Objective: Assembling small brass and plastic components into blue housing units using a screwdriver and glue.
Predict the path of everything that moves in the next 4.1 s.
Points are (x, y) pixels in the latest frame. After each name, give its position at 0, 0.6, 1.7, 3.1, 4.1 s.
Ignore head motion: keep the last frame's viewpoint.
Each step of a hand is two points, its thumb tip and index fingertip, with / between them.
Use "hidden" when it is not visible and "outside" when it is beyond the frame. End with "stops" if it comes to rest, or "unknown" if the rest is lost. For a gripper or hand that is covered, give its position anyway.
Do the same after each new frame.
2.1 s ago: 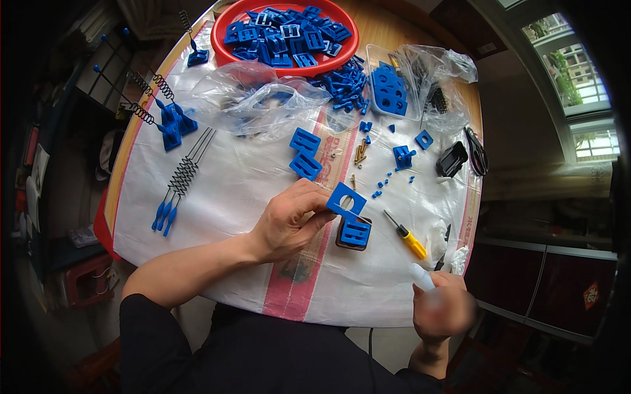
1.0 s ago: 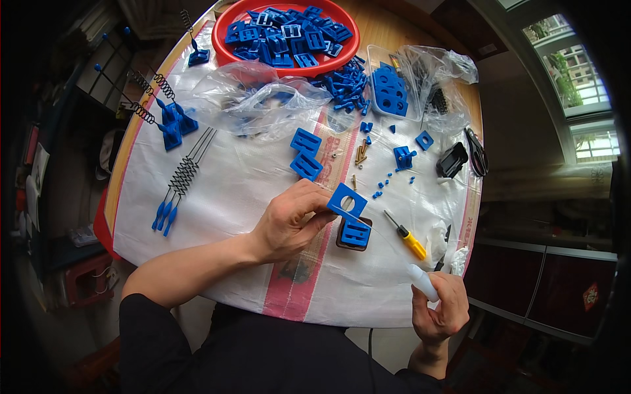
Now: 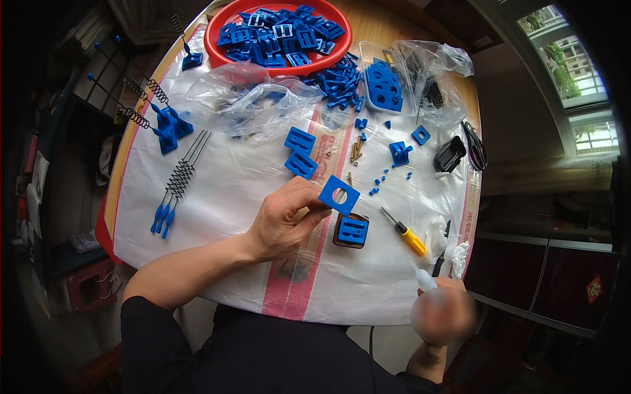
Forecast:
white glue bottle with long thin nozzle: (426, 281) (424, 280) (419, 274) (423, 267) (427, 276)
right hand: (420, 286)/(434, 282) (417, 286)/(431, 281) (412, 277)/(427, 271) (413, 269)/(428, 263) (418, 281)/(431, 276)

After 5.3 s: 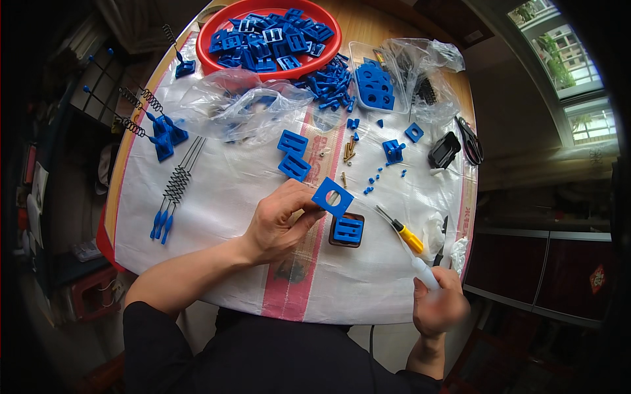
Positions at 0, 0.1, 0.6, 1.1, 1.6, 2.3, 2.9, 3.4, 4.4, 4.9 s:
blue square plate with round hole: (332, 197) (333, 197) (333, 197) (331, 196) (333, 197) (326, 195) (283, 171) (386, 173) (455, 129) (463, 137)
bent metal tweezers: (333, 199) (333, 199) (333, 199) (332, 198) (334, 199) (326, 196) (284, 172) (381, 191) (457, 143) (463, 152)
white glue bottle with long thin nozzle: (425, 273) (427, 275) (421, 280) (423, 279) (426, 273) (425, 282) (451, 320) (439, 245) hidden hidden
crumpled white tissue: (434, 232) (434, 232) (434, 232) (434, 232) (434, 232) (434, 232) (434, 232) (434, 232) (464, 226) (479, 223)
left hand: (320, 214)/(329, 204) (320, 215)/(329, 203) (319, 213)/(328, 203) (318, 213)/(328, 203) (320, 214)/(329, 204) (315, 211)/(324, 204) (288, 203)/(301, 190) (386, 208)/(389, 203) (461, 158)/(452, 154) (465, 167)/(457, 163)
right hand: (417, 278)/(431, 272) (418, 279)/(432, 273) (414, 284)/(427, 279) (416, 283)/(430, 278) (418, 277)/(430, 273) (415, 288)/(427, 281) (447, 320)/(452, 317) (441, 251)/(442, 243) (404, 218)/(415, 215) (486, 225)/(482, 221)

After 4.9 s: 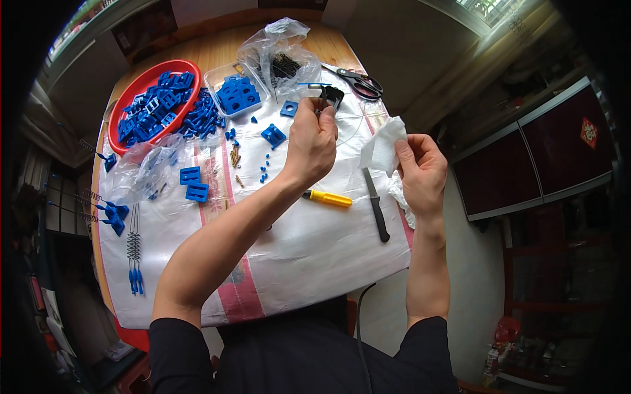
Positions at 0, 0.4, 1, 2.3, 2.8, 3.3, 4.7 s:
blue square plate with round hole: (314, 85) (324, 87) (314, 87) (315, 90) (303, 92) (301, 92) (230, 150)
bent metal tweezers: (323, 96) (333, 98) (324, 99) (323, 101) (311, 104) (310, 103) (241, 166)
crumpled white tissue: (384, 146) (349, 146) (402, 129) (372, 141) (415, 130) (340, 177) (340, 177)
left hand: (331, 107)/(327, 109) (344, 115)/(333, 111) (326, 112)/(321, 112) (324, 115)/(317, 113) (314, 116)/(307, 114) (315, 115)/(311, 116) (247, 173)/(251, 166)
right hand: (392, 143)/(390, 142) (372, 142)/(362, 120) (427, 125)/(422, 123) (357, 136)/(374, 101) (420, 112)/(423, 110) (349, 177)/(369, 147) (353, 143)/(361, 138)

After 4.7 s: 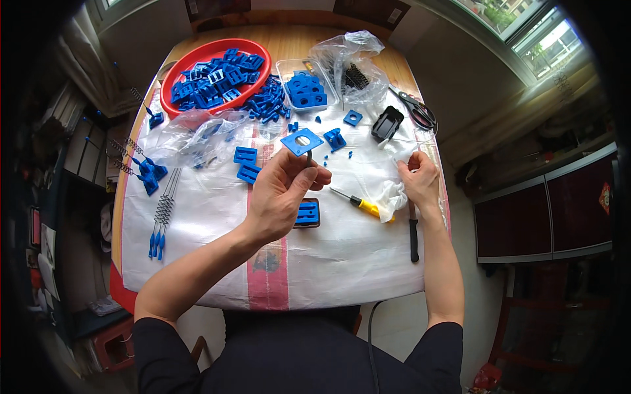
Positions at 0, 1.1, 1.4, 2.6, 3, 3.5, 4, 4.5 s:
blue square plate with round hole: (302, 142) (310, 189) (314, 189) (315, 208) (323, 206) (325, 200) (308, 211) (306, 211)
bent metal tweezers: (309, 160) (327, 216) (336, 203) (337, 208) (339, 217) (340, 216) (320, 227) (314, 225)
left hand: (314, 168)/(318, 163) (319, 203)/(332, 213) (317, 222)/(332, 229) (301, 233)/(300, 200) stops
right hand: (401, 163)/(408, 160) (327, 226)/(329, 221) (333, 206)/(336, 201) (335, 215)/(344, 199) (330, 229)/(343, 208) (331, 234)/(339, 206) (317, 241)/(318, 217) (311, 240)/(313, 217)

